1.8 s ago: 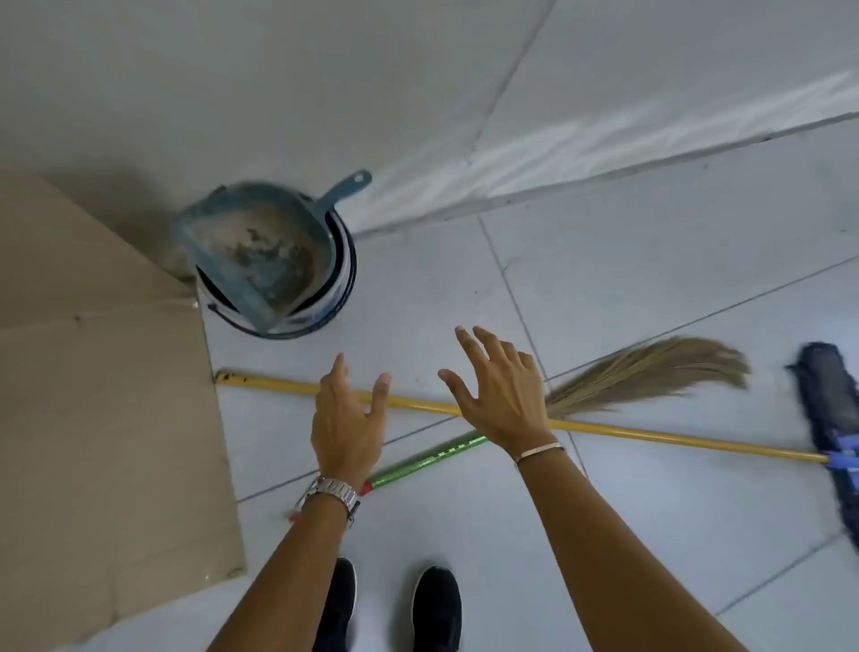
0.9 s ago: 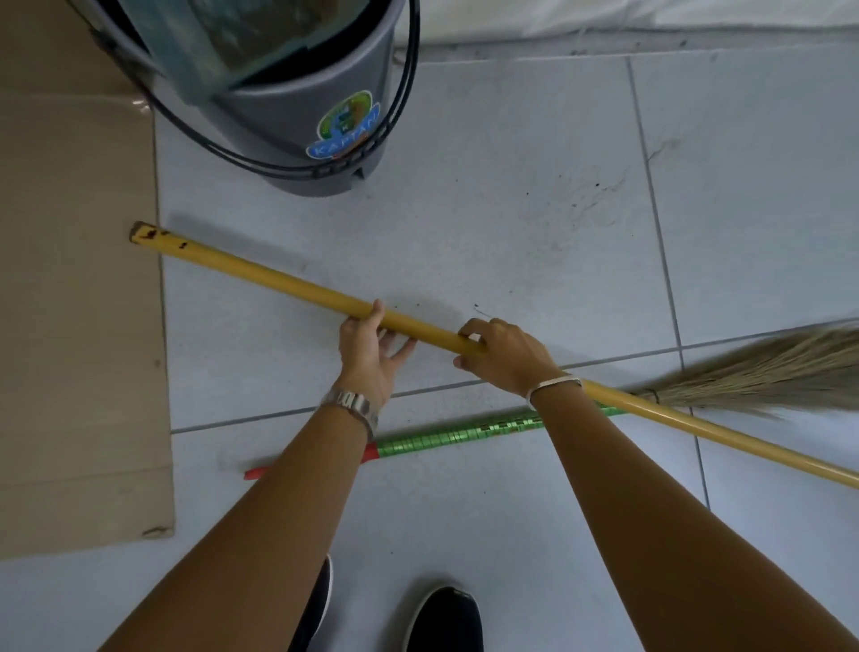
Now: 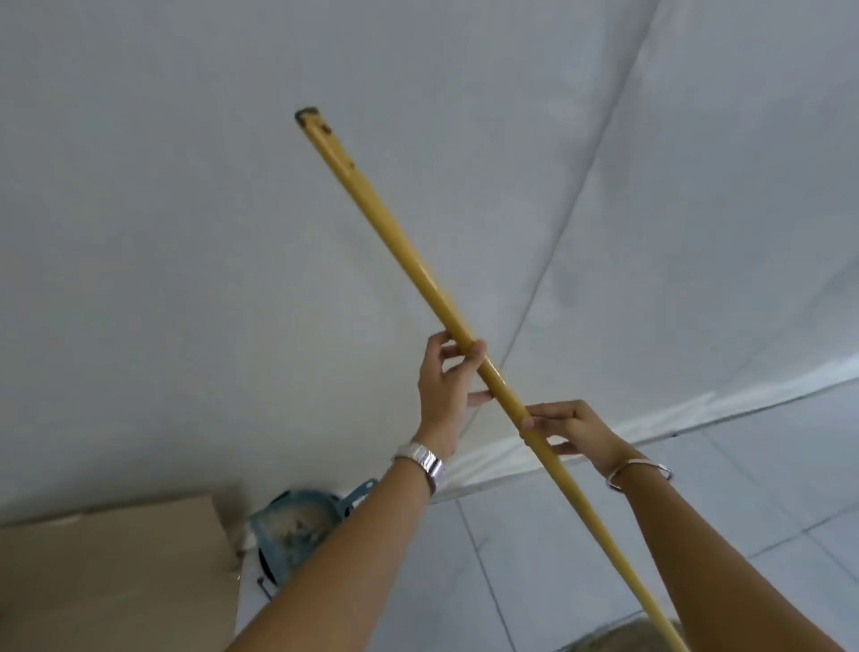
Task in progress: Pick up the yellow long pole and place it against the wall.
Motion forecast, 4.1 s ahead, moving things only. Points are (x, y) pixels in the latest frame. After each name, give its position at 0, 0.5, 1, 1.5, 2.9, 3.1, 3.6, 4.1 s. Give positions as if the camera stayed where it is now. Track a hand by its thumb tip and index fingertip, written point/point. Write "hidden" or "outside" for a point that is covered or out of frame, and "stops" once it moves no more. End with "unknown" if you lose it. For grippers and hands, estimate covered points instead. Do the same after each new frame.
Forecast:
yellow-handled blue mop: (556, 468) (710, 411) (694, 295) outside outside outside outside outside
left hand: (484, 343)/(469, 336) outside unknown
right hand: (525, 427)/(515, 420) outside unknown

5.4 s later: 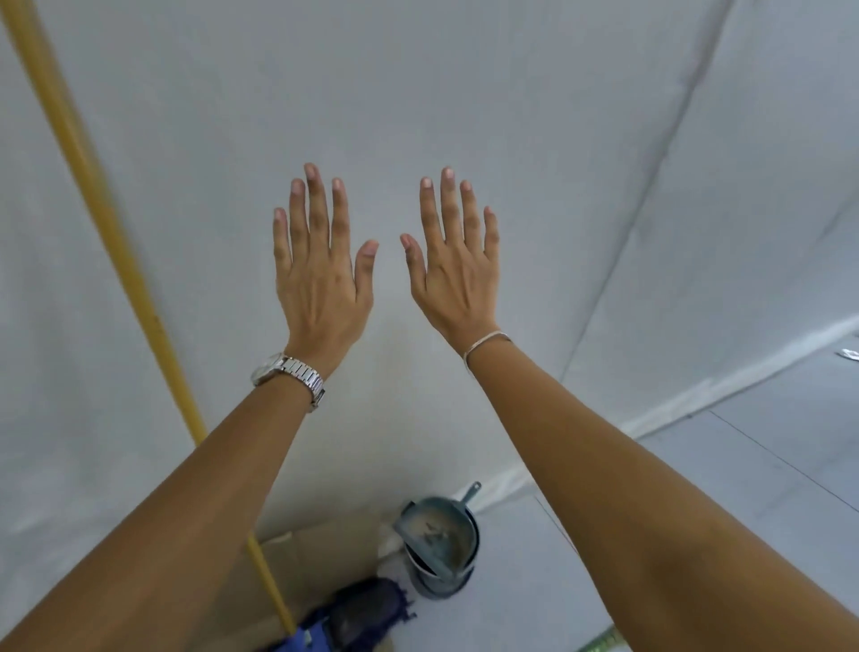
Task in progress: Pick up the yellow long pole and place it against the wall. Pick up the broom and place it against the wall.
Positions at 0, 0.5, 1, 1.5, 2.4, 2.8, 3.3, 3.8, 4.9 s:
grass broom with green and red handle: (604, 643) (604, 643) (604, 643) (604, 643) (603, 630) (516, 526) (512, 483) (370, 457) (86, 564)
left hand: (370, 232)/(331, 175) (627, 370)/(584, 332) (591, 551)/(558, 531) outside outside (497, 496)/(484, 492) (559, 327)/(552, 314) (348, 239)/(327, 212) outside
right hand: (411, 236)/(431, 187) (652, 377)/(660, 338) (626, 538)/(625, 507) outside/(540, 638) outside/(519, 644) (526, 530)/(525, 521) (522, 424)/(540, 409) (355, 401)/(360, 364) (31, 523)/(27, 502)

